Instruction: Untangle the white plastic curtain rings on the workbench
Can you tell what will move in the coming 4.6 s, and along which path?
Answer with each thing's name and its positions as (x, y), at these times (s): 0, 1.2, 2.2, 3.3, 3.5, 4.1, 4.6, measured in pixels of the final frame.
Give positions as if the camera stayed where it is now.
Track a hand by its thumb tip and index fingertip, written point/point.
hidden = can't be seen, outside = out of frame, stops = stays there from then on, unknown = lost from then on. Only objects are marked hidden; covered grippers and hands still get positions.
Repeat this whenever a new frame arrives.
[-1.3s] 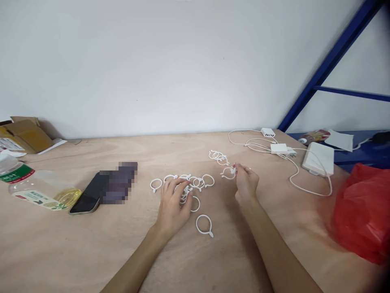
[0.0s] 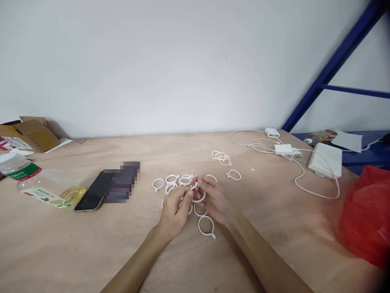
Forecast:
white plastic curtain ring: (235, 175) (235, 175) (235, 175) (235, 175) (235, 175) (220, 175) (209, 174)
white plastic curtain ring: (210, 180) (210, 180) (207, 173) (193, 190) hidden hidden hidden
left hand: (193, 192)/(198, 196) (197, 197)/(188, 193) (193, 192)/(188, 175) (194, 195)/(195, 182) (188, 193)/(189, 178) (184, 193)/(189, 179) (189, 191)/(191, 179)
right hand: (198, 178)/(192, 183) (196, 177)/(194, 186) (209, 174)/(209, 177) (197, 180)/(194, 183) (214, 176)/(210, 172) (228, 177)/(223, 170) (211, 178)/(208, 170)

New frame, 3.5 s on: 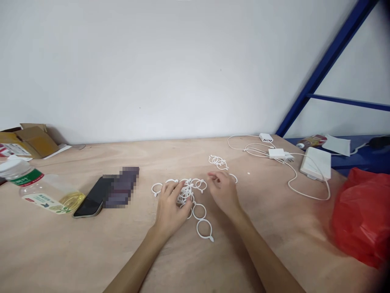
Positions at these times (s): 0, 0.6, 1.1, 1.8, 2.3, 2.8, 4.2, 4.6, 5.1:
white plastic curtain ring: (233, 178) (217, 178) (206, 178) (189, 188) (191, 195) (191, 191) hidden hidden hidden
white plastic curtain ring: hidden hidden hidden hidden hidden (223, 165) (186, 182) (184, 188) (190, 194)
left hand: (187, 196)/(187, 182) (183, 196)/(187, 182) (187, 195)/(189, 183) (192, 195)/(188, 181) (197, 199)/(192, 187) (193, 197)/(188, 185) (188, 194)/(183, 178) (188, 192)/(183, 182) (194, 199)/(192, 184)
right hand: (211, 179)/(207, 176) (224, 181)/(219, 173) (209, 181)/(206, 174) (193, 190)/(191, 181) (195, 185)/(192, 186) (198, 181)/(196, 182) (194, 191)/(186, 193) (192, 191)/(186, 190) (194, 183)/(191, 186)

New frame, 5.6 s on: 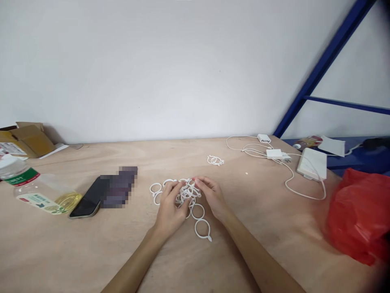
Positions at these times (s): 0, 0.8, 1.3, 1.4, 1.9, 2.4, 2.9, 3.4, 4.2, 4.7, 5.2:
white plastic curtain ring: (211, 160) (211, 162) (201, 171) (194, 179) (189, 193) (195, 198) hidden hidden hidden hidden hidden
white plastic curtain ring: hidden hidden (215, 161) (215, 161) (215, 161) (215, 161) (215, 161) (215, 162) (188, 191) (187, 187) (189, 193)
left hand: (188, 197)/(189, 182) (185, 197)/(189, 185) (189, 194)/(186, 180) (192, 195)/(185, 178) (193, 197)/(190, 187) (195, 203)/(196, 191) (185, 198)/(187, 180) (186, 198)/(190, 182) (188, 195)/(188, 180) (186, 192)/(185, 179) (193, 197)/(192, 187)
right hand: (197, 179)/(193, 180) (211, 167)/(209, 166) (207, 175)/(206, 177) (201, 182)/(200, 185) (197, 187)/(193, 186) (198, 187)/(196, 194) (213, 171)/(213, 164) (213, 170)/(215, 164) (195, 189)/(193, 192) (192, 188)/(192, 181) (193, 187)/(190, 184)

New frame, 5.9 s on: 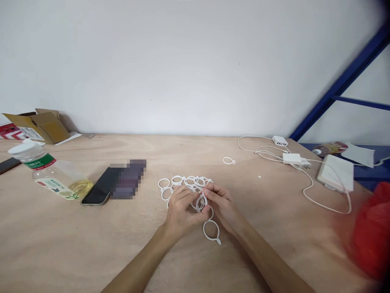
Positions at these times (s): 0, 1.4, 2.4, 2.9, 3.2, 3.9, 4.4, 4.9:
pile of white curtain rings: (191, 188) (191, 188) (191, 188) (191, 188) (195, 192) (195, 191) (216, 171) (223, 165)
white plastic curtain ring: (229, 160) (199, 182) (201, 193) (201, 192) hidden hidden hidden hidden
left hand: (207, 201)/(203, 202) (198, 192)/(194, 179) (205, 198)/(201, 188) (204, 198)/(202, 187) (190, 192)/(192, 178) (194, 215)/(187, 175) (216, 186)/(209, 162) (224, 175)/(213, 154)
right hand: (204, 189)/(205, 197) (207, 191)/(197, 191) (209, 182)/(203, 180) (210, 182)/(205, 189) (208, 190)/(204, 184) (201, 204)/(207, 181) (221, 180)/(228, 171) (237, 180)/(236, 185)

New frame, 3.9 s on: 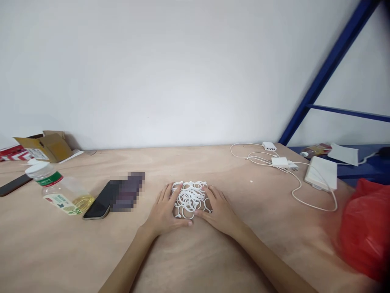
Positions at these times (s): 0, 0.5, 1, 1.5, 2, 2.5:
pile of white curtain rings: (190, 199) (210, 179) (217, 173) (212, 173) stops
left hand: (191, 222)/(182, 183) (211, 193)/(203, 170) (218, 181)/(206, 163) (198, 185)/(195, 176) (191, 216)/(187, 192) (191, 216)/(186, 192)
right hand: (197, 211)/(201, 188) (214, 187)/(220, 178) (229, 186)/(230, 190) (227, 187)/(225, 188) (205, 199)/(207, 188) (202, 192)/(204, 188)

